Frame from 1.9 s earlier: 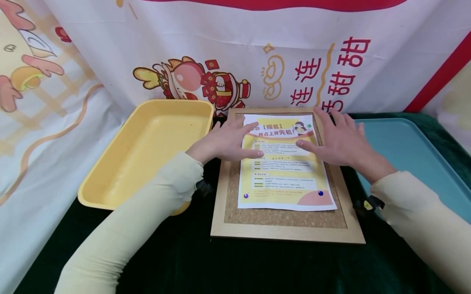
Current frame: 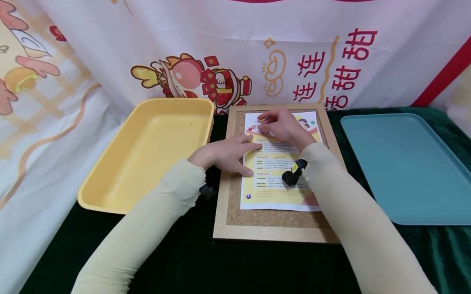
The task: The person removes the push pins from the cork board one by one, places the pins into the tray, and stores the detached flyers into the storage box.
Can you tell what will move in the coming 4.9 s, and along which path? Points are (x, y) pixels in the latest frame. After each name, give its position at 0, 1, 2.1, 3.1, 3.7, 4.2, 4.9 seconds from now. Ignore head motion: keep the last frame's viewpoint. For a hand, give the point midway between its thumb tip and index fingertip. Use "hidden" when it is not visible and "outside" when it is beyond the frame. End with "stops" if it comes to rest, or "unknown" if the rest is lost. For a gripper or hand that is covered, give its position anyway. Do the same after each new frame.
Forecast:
right hand: (255, 123) (251, 127) stops

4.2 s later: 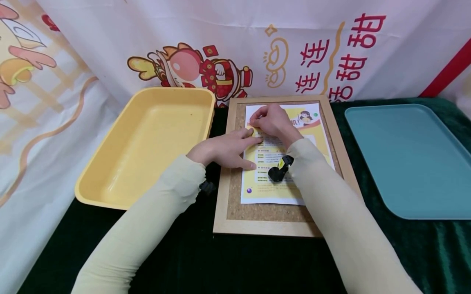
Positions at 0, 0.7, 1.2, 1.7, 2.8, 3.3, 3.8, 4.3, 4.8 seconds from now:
red push pin: (251, 122) (252, 122) (255, 121) (259, 122) (270, 127) hidden hidden hidden hidden
right hand: (248, 122) (250, 123) (252, 121) (256, 122) (266, 126) (280, 120) (295, 113) (310, 105) (326, 95)

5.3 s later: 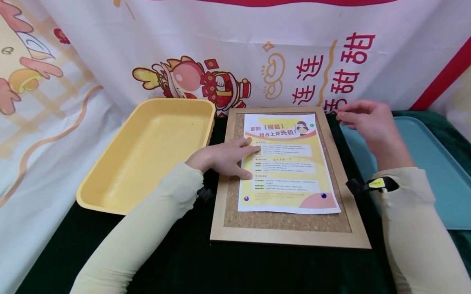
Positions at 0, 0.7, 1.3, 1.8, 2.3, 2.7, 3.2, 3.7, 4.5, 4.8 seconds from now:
right hand: (332, 108) (341, 114) (350, 122) (353, 128) stops

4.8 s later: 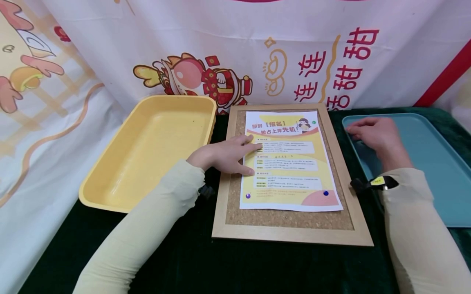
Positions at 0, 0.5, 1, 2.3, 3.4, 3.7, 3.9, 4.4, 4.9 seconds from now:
right hand: (345, 125) (331, 120) (317, 123) (310, 122) stops

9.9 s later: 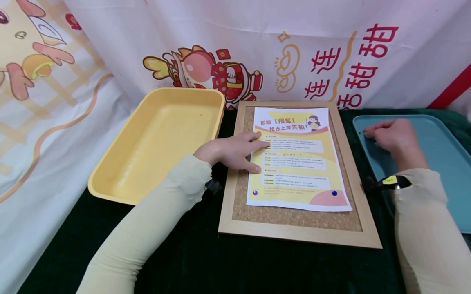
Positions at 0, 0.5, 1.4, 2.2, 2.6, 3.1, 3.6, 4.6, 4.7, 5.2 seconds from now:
right hand: (365, 130) (365, 128) (328, 105) (282, 137) (266, 157) (254, 181) (253, 193) stops

